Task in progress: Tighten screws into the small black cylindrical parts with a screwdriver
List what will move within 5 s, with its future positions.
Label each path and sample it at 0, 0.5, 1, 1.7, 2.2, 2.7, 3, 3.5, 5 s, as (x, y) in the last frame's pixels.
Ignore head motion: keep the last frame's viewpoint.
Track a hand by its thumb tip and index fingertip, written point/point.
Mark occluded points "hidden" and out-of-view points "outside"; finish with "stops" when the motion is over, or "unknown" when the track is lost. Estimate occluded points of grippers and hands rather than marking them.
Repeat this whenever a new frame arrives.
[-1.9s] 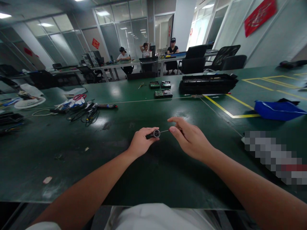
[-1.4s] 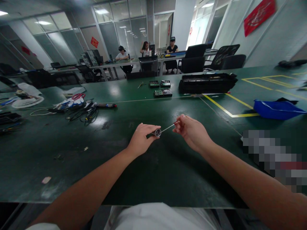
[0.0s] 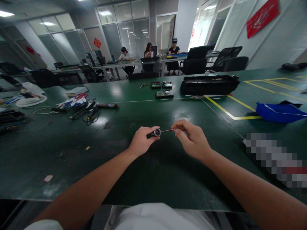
small red-handled screwdriver: (171, 130) (172, 130) (172, 130) (175, 126) (173, 126) (171, 128) (170, 130) (172, 131) (172, 126)
right hand: (175, 129)/(172, 130) (177, 127)/(168, 124) (175, 128)/(169, 120) (180, 117)/(177, 122) (178, 119)/(176, 122) (174, 124)/(173, 125) (174, 125)/(171, 130) (174, 124)/(168, 123) (175, 120)/(173, 124)

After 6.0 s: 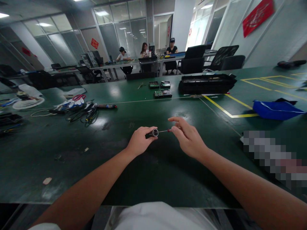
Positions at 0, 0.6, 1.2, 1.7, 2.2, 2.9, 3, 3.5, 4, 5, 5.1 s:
right hand: (172, 127)/(167, 122) (176, 119)/(173, 122) (175, 119)/(173, 122) (169, 123)/(173, 129) (169, 128)/(167, 127) (172, 124)/(168, 126) (172, 125)/(169, 122) (175, 116)/(175, 124) (174, 120)/(172, 124) stops

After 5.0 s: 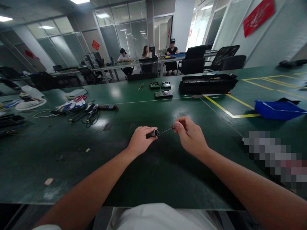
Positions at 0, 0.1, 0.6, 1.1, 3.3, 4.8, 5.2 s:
black cylindrical part with silver rim: (154, 134) (154, 133) (145, 126) (159, 139) hidden hidden hidden
left hand: (156, 138)/(158, 129) (156, 137)/(158, 128) (149, 127)/(148, 121) (164, 143)/(163, 136) unknown

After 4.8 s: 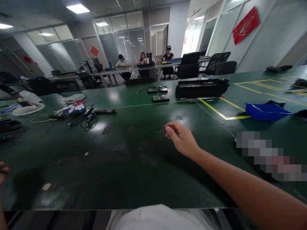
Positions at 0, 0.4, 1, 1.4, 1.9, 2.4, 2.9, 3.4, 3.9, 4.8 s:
small red-handled screwdriver: (165, 130) (164, 130) (164, 128) (171, 132) (172, 133) (170, 129) (167, 130) (168, 131) stops
black cylindrical part with silver rim: hidden hidden (37, 140) (113, 117) (156, 136) stops
right hand: (166, 128)/(165, 129) (166, 128)/(165, 129) (165, 130)/(162, 126) (162, 133)/(164, 133) (172, 127)/(170, 129) (172, 125)/(171, 124) (167, 128)/(170, 128) (169, 126)/(167, 130) (169, 127)/(165, 127) (170, 131)/(164, 122)

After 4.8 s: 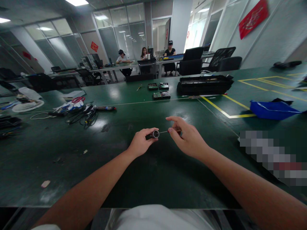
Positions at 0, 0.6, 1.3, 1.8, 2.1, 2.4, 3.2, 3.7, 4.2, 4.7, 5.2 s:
small red-handled screwdriver: (169, 131) (174, 125) (170, 127) stops
black cylindrical part with silver rim: (154, 134) (156, 134) (154, 133) (154, 133) (153, 133) (154, 133) (154, 134) (154, 135) (150, 129) (154, 145) (154, 147)
left hand: (157, 139)/(159, 130) (157, 138)/(160, 129) (156, 137)/(159, 127) (155, 137)/(158, 128) (155, 137)/(158, 128) (155, 137)/(158, 128) (157, 139)/(159, 130) (156, 140)/(158, 130) (154, 132)/(153, 125) (162, 149)/(162, 144) (160, 151)/(162, 147)
right hand: (170, 130)/(165, 120) (176, 116)/(174, 122) (173, 123)/(171, 124) (173, 122)/(171, 123) (172, 122)/(171, 124) (172, 122)/(171, 124) (175, 122)/(174, 124) (175, 121)/(174, 124) (175, 121)/(174, 124) stops

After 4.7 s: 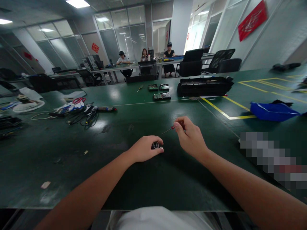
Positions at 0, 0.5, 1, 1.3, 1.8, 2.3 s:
black cylindrical part with silver rim: (155, 146) (155, 148) (154, 147) (155, 148) (150, 139) (134, 128)
small round metal insert: (161, 148) (160, 148) (159, 148) (159, 148) (157, 140) hidden
left hand: (163, 150)/(163, 145) (160, 152)/(163, 148) (162, 153)/(162, 146) (161, 152)/(161, 147) (160, 144)/(158, 140) (138, 120)/(140, 120)

